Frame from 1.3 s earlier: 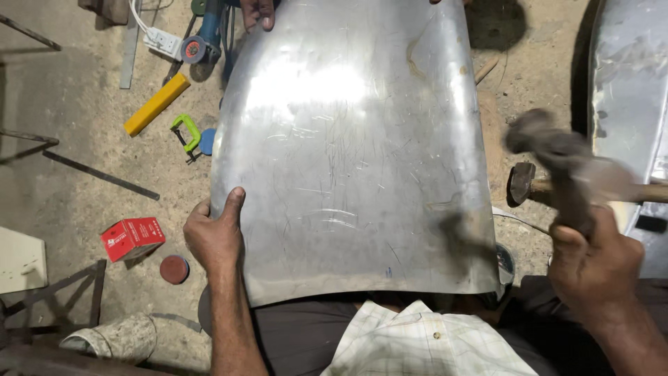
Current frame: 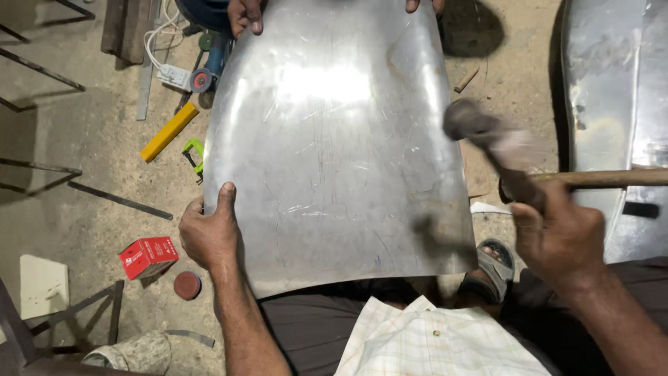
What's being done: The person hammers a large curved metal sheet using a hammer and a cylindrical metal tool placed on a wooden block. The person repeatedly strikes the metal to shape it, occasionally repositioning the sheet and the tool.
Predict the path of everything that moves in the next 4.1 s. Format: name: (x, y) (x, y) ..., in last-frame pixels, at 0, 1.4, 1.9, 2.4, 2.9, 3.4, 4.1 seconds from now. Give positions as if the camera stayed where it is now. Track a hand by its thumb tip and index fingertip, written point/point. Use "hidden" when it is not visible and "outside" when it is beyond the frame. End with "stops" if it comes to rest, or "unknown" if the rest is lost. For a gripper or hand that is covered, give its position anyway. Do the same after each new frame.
large curved metal sheet: (336, 131) (340, 123) (342, 117) (339, 121) (340, 124) (340, 120) (348, 124)
short dark-handled hammer: (506, 165) (485, 145) (503, 159) (484, 156) (549, 161) (483, 160) (510, 136)
left hand: (232, 186)/(216, 199) (241, 170)/(226, 185) (237, 173)/(226, 192) (239, 172)/(225, 186) (240, 179)/(226, 193) (243, 172)/(231, 187) (252, 178)/(244, 195)
right hand: (503, 192)/(520, 195) (510, 186)/(536, 194) (503, 197)/(530, 201) (507, 199)/(529, 205) (520, 194)/(531, 196) (501, 201)/(514, 211) (526, 179)/(516, 191)

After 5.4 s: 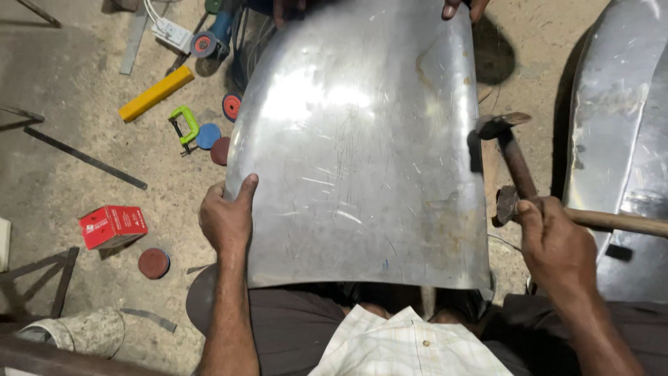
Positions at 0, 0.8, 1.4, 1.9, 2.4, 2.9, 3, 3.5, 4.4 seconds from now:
large curved metal sheet: (360, 136) (358, 124) (358, 124) (360, 121) (361, 106) (357, 107) (355, 106) (357, 107) (361, 117)
short dark-handled hammer: (517, 165) (530, 152) (518, 135) (518, 176) (508, 164) (544, 182) (497, 179) (518, 169) (513, 171)
left hand: (255, 178)/(235, 190) (248, 170)/(235, 185) (243, 153)/(229, 162) (244, 143)/(229, 152) (242, 137)/(228, 150) (241, 138)/(228, 152) (239, 137)/(226, 149) (244, 138)/(226, 149) (255, 139)/(238, 151)
right hand: (536, 210)/(535, 217) (543, 197)/(563, 206) (541, 189)/(563, 196) (520, 211)/(541, 218) (523, 212)/(539, 221) (528, 215)/(532, 226) (521, 216)/(522, 229) (528, 216)/(519, 224) (526, 219)/(531, 231)

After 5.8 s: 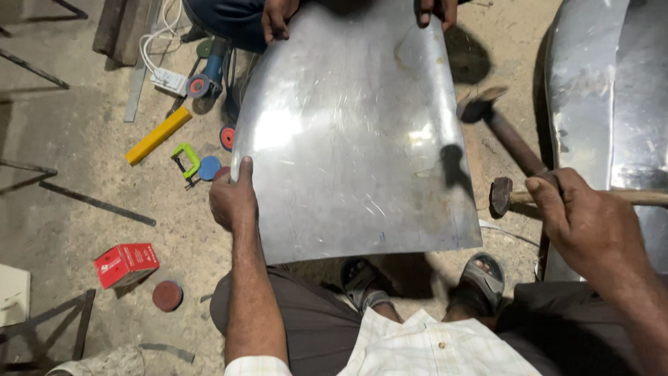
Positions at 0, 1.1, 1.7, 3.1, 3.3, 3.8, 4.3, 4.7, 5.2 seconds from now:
large curved metal sheet: (353, 125) (347, 110) (339, 111) (344, 123) (343, 124) (341, 124) stops
short dark-handled hammer: (514, 144) (484, 172) (519, 178) (520, 162) (501, 169) (496, 162) (527, 162) (487, 173) (524, 162)
left hand: (250, 160)/(242, 177) (242, 141)/(235, 169) (245, 145)/(232, 173) (257, 168)/(231, 183) (255, 168)/(232, 184) (256, 171)/(231, 190) (253, 173)/(231, 187) (253, 175)/(234, 188) (251, 170)/(229, 185)
right hand: (524, 194)/(540, 205) (504, 212)/(516, 212) (523, 201)/(522, 200) (529, 210)/(537, 221) (519, 200)/(530, 207) (510, 204)/(524, 204) (516, 194)/(531, 201) (509, 210)/(522, 217) (524, 206)/(523, 213)

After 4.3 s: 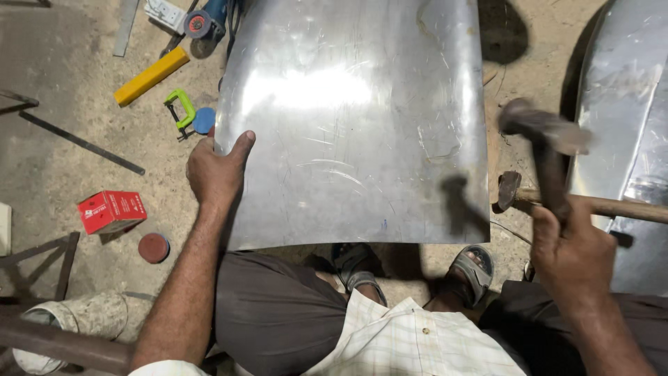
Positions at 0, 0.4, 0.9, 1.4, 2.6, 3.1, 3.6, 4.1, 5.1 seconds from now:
large curved metal sheet: (355, 94) (354, 99) (352, 98) (355, 100) (356, 98) (356, 94) (361, 80) (360, 75) (353, 76)
short dark-handled hammer: (551, 169) (504, 173) (549, 169) (514, 189) (552, 151) (517, 187) (514, 170) (530, 199) (545, 161)
left hand: (252, 137)/(226, 149) (252, 138)/(229, 149) (250, 133)/(224, 144) (251, 137)/(228, 151) (249, 130)/(224, 148) (247, 124)/(221, 143) (247, 112)/(225, 130) (246, 109)/(223, 127) (242, 104)/(223, 135)
right hand: (532, 201)/(545, 210) (520, 216)/(530, 224) (539, 217)/(534, 221) (526, 221)/(522, 230) (543, 207)/(548, 218) (516, 217)/(542, 217) (520, 216)/(543, 222) (522, 219)/(541, 205) (544, 215)/(541, 220)

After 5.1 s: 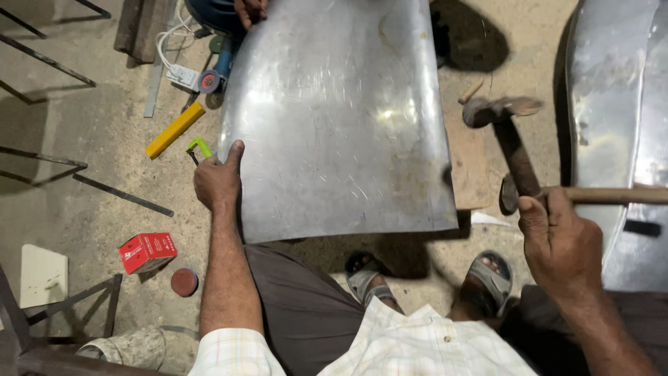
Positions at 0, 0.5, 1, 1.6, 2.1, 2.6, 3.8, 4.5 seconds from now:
large curved metal sheet: (338, 104) (342, 111) (346, 114) (345, 121) (341, 124) (347, 127) (337, 114) (340, 106)
short dark-handled hammer: (515, 155) (538, 204) (493, 187) (511, 174) (557, 153) (522, 170) (524, 148) (499, 127)
left hand: (244, 143)/(232, 172) (253, 148)/(235, 174) (258, 157)/(234, 161) (254, 161)/(234, 178) (252, 166)/(233, 183) (255, 169)/(237, 185) (246, 146)/(233, 161) (245, 137)/(235, 160)
right hand: (520, 205)/(525, 211) (509, 218)/(513, 220) (513, 220)/(518, 231) (524, 212)/(522, 223) (540, 200)/(533, 213) (510, 197)/(525, 204) (514, 182)/(541, 168) (518, 182)/(547, 181)

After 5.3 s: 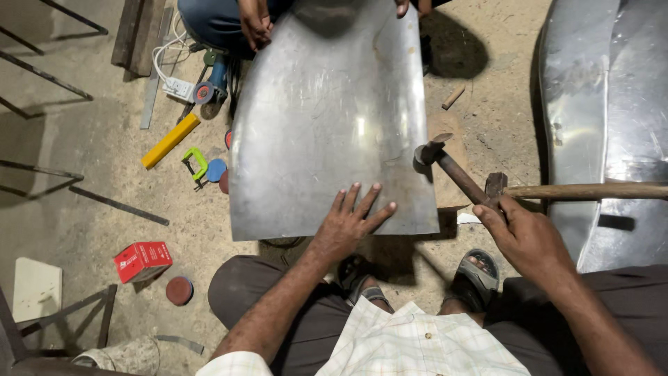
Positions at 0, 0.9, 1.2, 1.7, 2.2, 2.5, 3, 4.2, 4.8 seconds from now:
large curved metal sheet: (334, 113) (327, 111) (324, 114) (327, 122) (324, 115) (327, 110) (328, 109) (318, 119) (320, 108)
short dark-handled hammer: (461, 179) (480, 171) (455, 184) (491, 192) (452, 181) (465, 184) (460, 179) (553, 201) (476, 175)
left hand: (357, 223)/(390, 203) (352, 212)/(390, 189) (357, 209)/(390, 189) (358, 206)/(391, 185) (352, 204)/(387, 179) (353, 204)/(388, 180) (347, 208)/(384, 182) (342, 214)/(379, 191) (339, 204)/(379, 180)
right hand: (484, 216)/(493, 228) (496, 223)/(490, 225) (478, 221)/(495, 230) (484, 213)/(501, 212) (481, 211)/(502, 212) (482, 211)/(504, 210) (481, 219)/(497, 224) (522, 213)/(509, 216) (487, 218)/(486, 227)

